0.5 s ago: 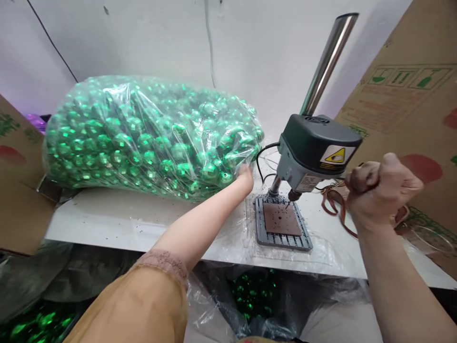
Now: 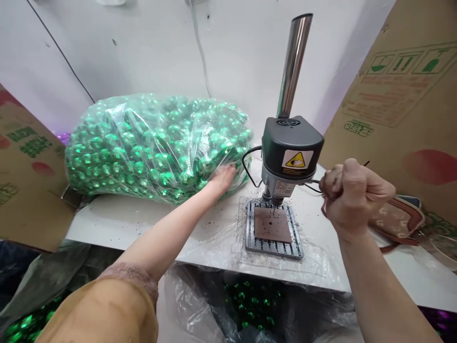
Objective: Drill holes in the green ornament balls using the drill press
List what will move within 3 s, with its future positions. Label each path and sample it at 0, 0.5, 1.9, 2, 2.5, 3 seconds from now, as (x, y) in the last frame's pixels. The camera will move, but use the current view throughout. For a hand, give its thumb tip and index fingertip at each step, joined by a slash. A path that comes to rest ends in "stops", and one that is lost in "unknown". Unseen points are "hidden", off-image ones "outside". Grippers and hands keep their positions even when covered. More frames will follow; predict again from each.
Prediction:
drill press lever with red knob: (321, 183) (323, 182) (324, 183) (324, 184) (326, 176) (326, 158)
large clear bag of green balls: (151, 150) (166, 147) (171, 148) stops
right hand: (346, 163)/(338, 194) (343, 163)/(334, 194) (347, 165)/(336, 196) (345, 166)/(336, 196) (339, 143)/(337, 172) (343, 128)/(331, 141)

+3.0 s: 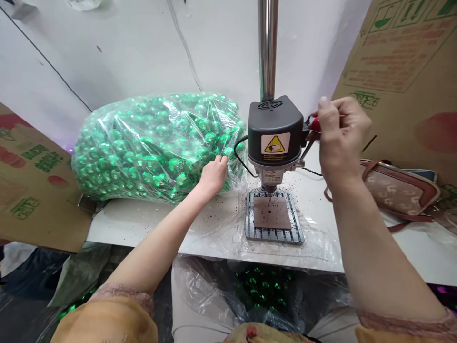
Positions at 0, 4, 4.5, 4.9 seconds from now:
left hand: (224, 164)/(225, 165) (225, 153)/(227, 157) (229, 171)/(236, 170) (243, 198)/(246, 198)
right hand: (325, 103)/(316, 120) (219, 193)/(226, 185) (223, 199)/(230, 190) (254, 225)/(246, 218)

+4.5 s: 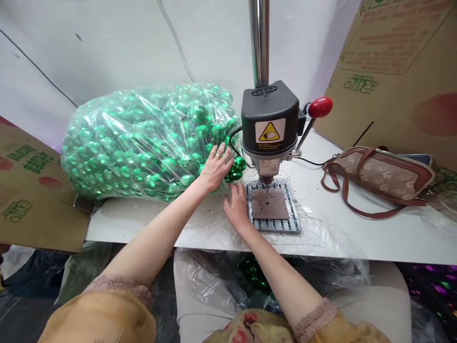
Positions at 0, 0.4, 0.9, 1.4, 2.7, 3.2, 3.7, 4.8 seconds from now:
drill press lever with red knob: (311, 123) (311, 123) (311, 123) (311, 123) (311, 123) (311, 123) (311, 122) (308, 139)
green faceted ornament ball: (233, 173) (233, 173) (233, 173) (241, 171) (259, 196) (261, 193) (269, 193) (273, 189)
left hand: (226, 164)/(233, 163) (241, 190)/(244, 191) (248, 184)/(253, 182) (243, 176)/(244, 175) (259, 201)/(252, 189) (254, 192)/(247, 187) (264, 194)/(257, 187) (276, 204)/(268, 189)
right hand: (220, 193)/(227, 183) (252, 216)/(244, 210) (317, 198)/(315, 190) (308, 207)/(304, 200) (349, 140)/(344, 129) (320, 76)/(318, 93) (310, 57)/(299, 92) (309, 80)/(321, 120)

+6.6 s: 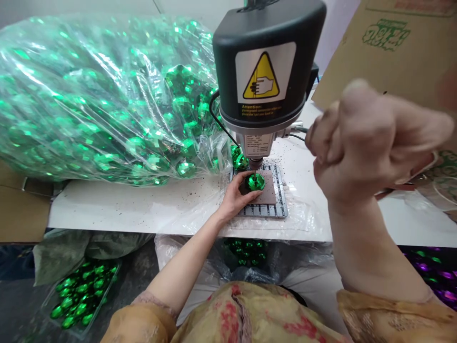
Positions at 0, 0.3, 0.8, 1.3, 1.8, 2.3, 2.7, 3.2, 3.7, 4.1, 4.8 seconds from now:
drill press lever with red knob: (310, 132) (312, 126) (313, 125) (315, 126) (316, 126) (318, 126) (318, 125) (318, 126) (316, 126) (313, 132) (308, 140)
green faceted ornament ball: (255, 182) (259, 238) hidden hidden hidden hidden hidden hidden hidden hidden hidden
green faceted ornament ball: (241, 162) (241, 162) (241, 162) (239, 161) (248, 174) (252, 177) (254, 176) (256, 177) (258, 182) stops
left hand: (263, 189)/(254, 172) (266, 247)/(265, 227) (240, 171)/(243, 163) (245, 161)/(237, 150) (251, 179)/(243, 167) (253, 181)/(247, 169) (255, 181)/(247, 164) (257, 184)/(249, 171) (262, 191)/(252, 176) stops

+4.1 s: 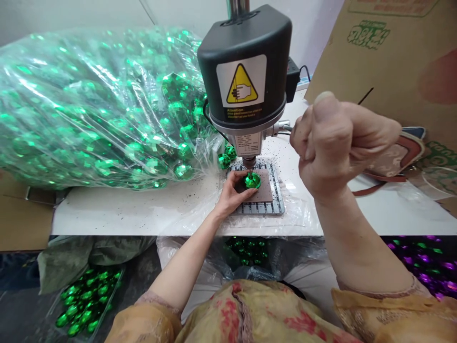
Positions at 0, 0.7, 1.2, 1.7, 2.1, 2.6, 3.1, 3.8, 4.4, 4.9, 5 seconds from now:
drill press lever with red knob: (294, 131) (293, 139) (292, 145) (295, 122) (296, 123) (300, 123) (301, 122) (304, 123) (304, 124) (295, 131) (295, 133)
green faceted ornament ball: (252, 181) (251, 180) (251, 181) (253, 223) hidden hidden hidden hidden hidden hidden hidden
green faceted ornament ball: (224, 161) (224, 161) (224, 161) (224, 161) (224, 161) (228, 156) (242, 173) (249, 176) (254, 182) stops
left hand: (258, 190)/(249, 175) (257, 190)/(248, 175) (257, 190)/(248, 175) (262, 233)/(258, 217) (239, 190)/(248, 183) (230, 165)/(230, 153) (242, 170)/(237, 165) (247, 175)/(242, 166) (256, 188)/(248, 174) stops
right hand: (315, 97)/(319, 153) (305, 146)/(312, 177) (289, 162)/(306, 184) unknown

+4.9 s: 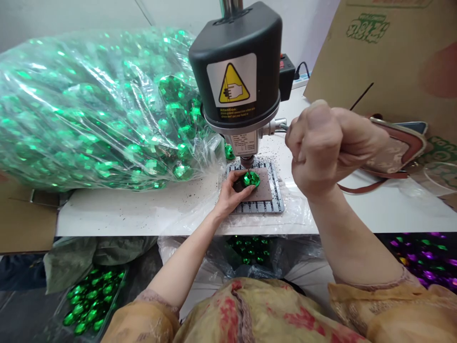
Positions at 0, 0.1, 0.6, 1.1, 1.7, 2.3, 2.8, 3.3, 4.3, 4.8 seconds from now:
drill press lever with red knob: (289, 131) (290, 132) (289, 141) (290, 123) (289, 122) (291, 123) (292, 120) (293, 122) (295, 123) (288, 127)
green faceted ornament ball: (251, 179) (251, 179) (251, 179) (250, 181) (258, 250) hidden hidden hidden hidden hidden
green faceted ornament ball: (229, 152) (229, 152) (229, 152) (229, 152) (229, 152) (233, 160) (235, 164) (246, 175) (255, 179) (252, 175)
left hand: (256, 186)/(248, 173) (256, 186)/(248, 173) (255, 186)/(248, 173) (255, 186)/(246, 174) (261, 263)/(266, 256) unknown
right hand: (312, 112)/(313, 161) (307, 123)/(313, 164) (294, 152)/(311, 175) (307, 44)/(313, 124) (319, 22)/(316, 108) (317, 34)/(312, 115) (322, 28)/(314, 118) unknown

